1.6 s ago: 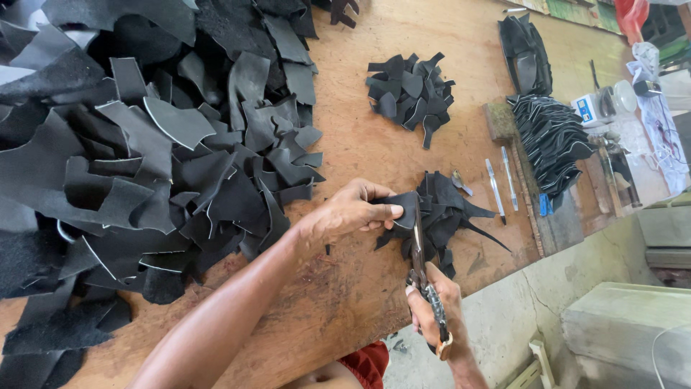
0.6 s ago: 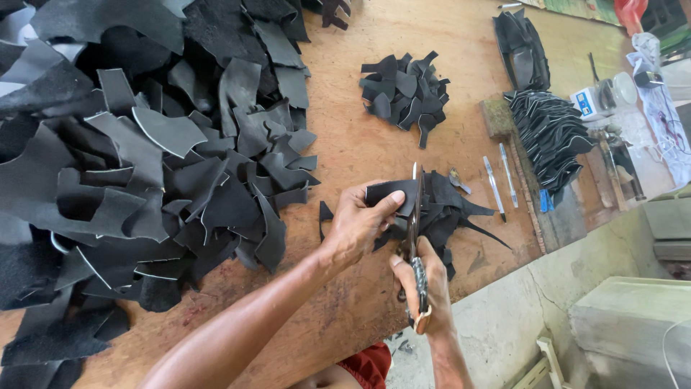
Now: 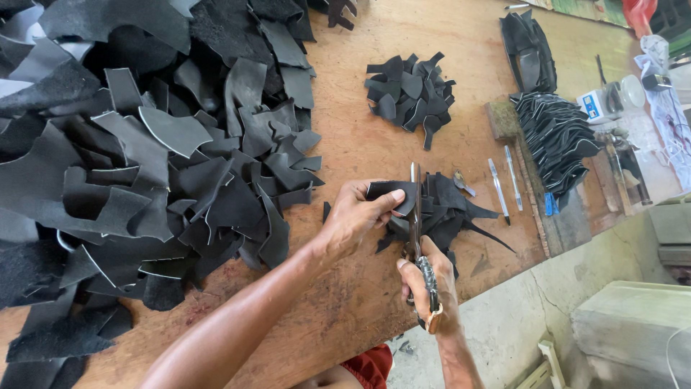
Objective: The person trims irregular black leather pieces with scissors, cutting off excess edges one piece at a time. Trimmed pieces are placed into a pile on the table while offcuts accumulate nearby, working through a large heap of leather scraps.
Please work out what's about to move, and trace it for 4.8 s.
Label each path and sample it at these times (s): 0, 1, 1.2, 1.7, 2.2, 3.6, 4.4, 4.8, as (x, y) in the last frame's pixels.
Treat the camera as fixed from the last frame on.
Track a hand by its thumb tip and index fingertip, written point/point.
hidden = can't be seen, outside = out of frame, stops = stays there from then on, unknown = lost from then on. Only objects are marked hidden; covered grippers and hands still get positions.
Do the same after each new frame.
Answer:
large metal scissors with wrapped handles: (417, 251) (431, 261) (427, 260) (412, 254) (412, 253) (417, 252) (420, 265) (417, 260)
small black leather piece: (393, 197) (385, 200) (396, 191) (391, 198) (390, 202) (405, 188) (395, 173) (403, 187)
left hand: (402, 193)/(403, 201) (393, 206)/(396, 201) (395, 208)/(391, 197) (402, 200)/(401, 201) (402, 205)/(402, 205) (401, 199)/(406, 195) (390, 182)/(395, 178) (399, 201)/(404, 196)
right hand: (403, 261)/(405, 264) (410, 275)/(418, 276) (413, 283)/(417, 277) (394, 272)/(395, 258) (394, 269)/(398, 264) (402, 268)/(408, 270) (404, 282)/(415, 287) (406, 277)/(414, 283)

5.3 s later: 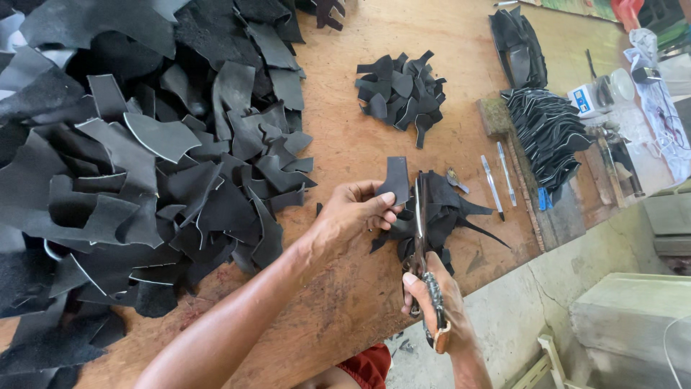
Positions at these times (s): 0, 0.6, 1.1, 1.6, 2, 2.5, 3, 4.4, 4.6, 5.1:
large metal scissors with wrapped handles: (420, 255) (416, 250) (417, 252) (438, 250) (443, 241) (444, 237) (441, 233) (442, 228) (434, 230) (431, 234)
small black leather piece: (395, 183) (402, 188) (405, 190) (432, 182) (434, 177) (435, 175) (435, 175) (438, 173) (429, 179) (425, 184)
left hand: (389, 195)/(397, 191) (397, 201)/(403, 201) (399, 205)/(394, 195) (431, 203)/(428, 181) (433, 199)/(428, 175) (430, 196)/(428, 171) (433, 197)/(428, 172) (428, 189)/(427, 167) (420, 193)/(418, 174) (418, 198)/(416, 177)
right hand: (408, 275)/(411, 276) (403, 268)/(409, 271) (403, 272)/(409, 278) (422, 267)/(424, 263) (427, 260)/(430, 255) (428, 255)/(428, 251) (425, 251)/(431, 252) (427, 244)/(429, 246) (419, 246)/(424, 254) (415, 251)/(423, 260)

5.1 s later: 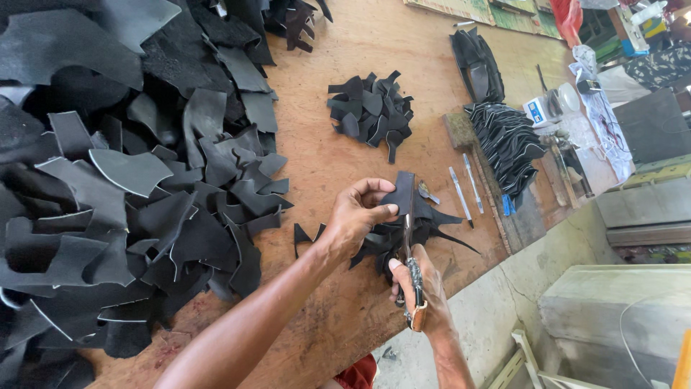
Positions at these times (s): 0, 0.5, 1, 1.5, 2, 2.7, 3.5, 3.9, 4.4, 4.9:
left hand: (394, 209)/(392, 189) (398, 210)/(393, 191) (395, 209)/(389, 191) (391, 209)/(385, 192) (396, 209)/(389, 192) (399, 207)/(395, 190) (399, 208)/(396, 189) (404, 205)/(403, 201) stops
right hand: (394, 261)/(402, 269) (395, 264)/(402, 269) (394, 262)/(404, 269) (394, 260)/(404, 270) (398, 263)/(406, 269) (401, 266)/(405, 265) (405, 271)/(410, 274) (407, 269)/(410, 271) (405, 264)/(404, 260) (410, 269)/(414, 270)

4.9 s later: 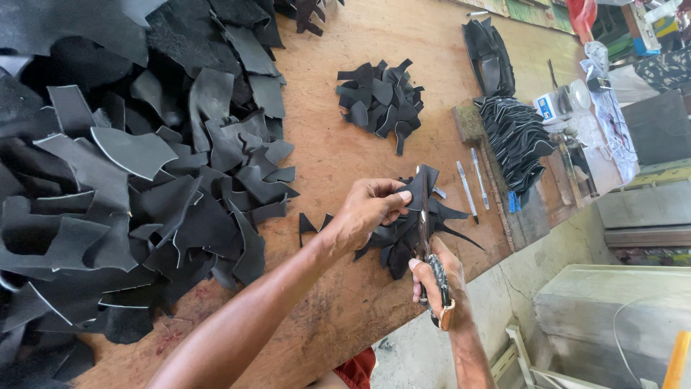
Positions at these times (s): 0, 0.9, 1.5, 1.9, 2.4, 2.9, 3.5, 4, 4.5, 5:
large metal scissors with wrapped handles: (424, 242) (427, 253) (430, 247) (429, 248) (428, 245) (425, 245) (420, 251) (404, 262) (394, 253) (390, 262)
small black leather piece: (418, 191) (410, 205) (416, 202) (418, 203) (420, 203) (420, 199) (415, 203) (402, 226) (357, 229) (347, 239)
left hand: (409, 194)/(412, 194) (410, 203)/(410, 207) (407, 183)/(414, 194) (413, 200)/(411, 197) (418, 200)/(415, 200) (414, 198)/(413, 196) (412, 202)/(412, 202) (404, 216)/(401, 226) (354, 253)/(352, 230) (344, 273)/(343, 236)
right hand: (414, 262)/(418, 263) (421, 274)/(422, 274) (420, 267)/(413, 251) (418, 269)/(415, 261) (420, 266)/(411, 248) (417, 266)/(407, 236) (409, 264)/(400, 258) (390, 270)/(383, 253) (377, 267)/(378, 273) (373, 282)/(372, 284)

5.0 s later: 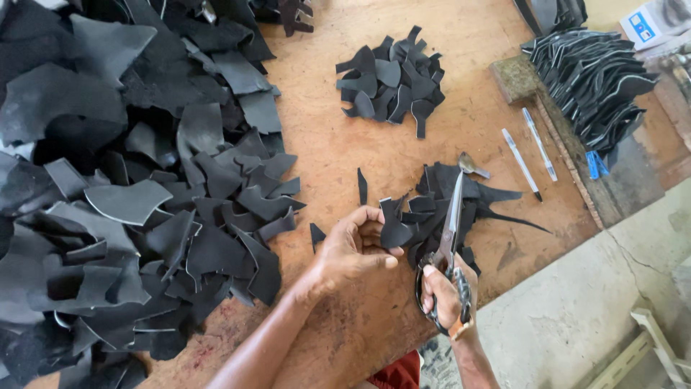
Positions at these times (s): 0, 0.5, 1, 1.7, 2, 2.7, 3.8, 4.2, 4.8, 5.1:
large metal scissors with wrapped handles: (447, 246) (440, 263) (435, 266) (467, 249) (474, 216) (476, 223) (526, 295) (477, 287) (437, 265) (435, 246)
small black leather piece: (393, 228) (393, 246) hidden hidden hidden hidden hidden hidden hidden hidden
long pointed black leather piece: hidden hidden hidden hidden (424, 203) (420, 204) (418, 209) (425, 199) (396, 191) (399, 192)
bunch of small black leather offcuts: (419, 225) (419, 225) (419, 225) (408, 234) (389, 268) (385, 264) hidden hidden hidden hidden
left hand: (394, 263)/(389, 225) (388, 254)/(390, 244) (339, 203)/(335, 173) (396, 250)/(396, 217) (410, 228)/(412, 187) (389, 216)/(399, 190) (459, 338)/(478, 324) (418, 211)/(405, 189) (402, 196)/(404, 191) (414, 198)/(414, 194)
right hand: (430, 269)/(430, 271) (422, 284)/(423, 285) (417, 286)/(419, 290) (446, 263)/(449, 269) (454, 233)/(458, 238) (454, 239)/(458, 247) (493, 317)/(500, 311) (454, 305)/(457, 305) (423, 294)/(429, 285) (420, 270)/(431, 266)

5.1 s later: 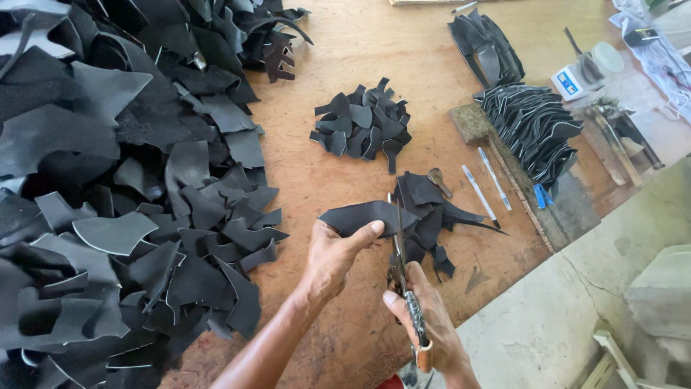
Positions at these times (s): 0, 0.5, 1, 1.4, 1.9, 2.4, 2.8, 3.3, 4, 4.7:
large metal scissors with wrapped handles: (401, 270) (401, 269) (400, 274) (405, 277) (404, 287) (395, 279) (391, 267) (392, 265) (387, 264) (387, 260)
long pointed black leather piece: (365, 218) (361, 221) (361, 225) (372, 237) (369, 231) (366, 204) (368, 203) (368, 201) (363, 202) (370, 210)
left hand: (379, 225)/(380, 220) (381, 226)/(381, 225) (381, 231)/(381, 227) (391, 245)/(392, 240) (381, 243)/(376, 234) (366, 220)/(371, 205) (370, 222)/(372, 203) (370, 221)/(372, 201) (366, 221)/(368, 205) (369, 217)/(376, 201)
right hand: (387, 293)/(398, 290) (389, 290)/(398, 292) (387, 296)/(387, 296) (394, 298)/(390, 287) (384, 304)/(389, 304) (386, 305)/(401, 302) (381, 290)/(386, 286) (383, 287)/(385, 282) (380, 288)/(380, 289) (378, 284)/(378, 275)

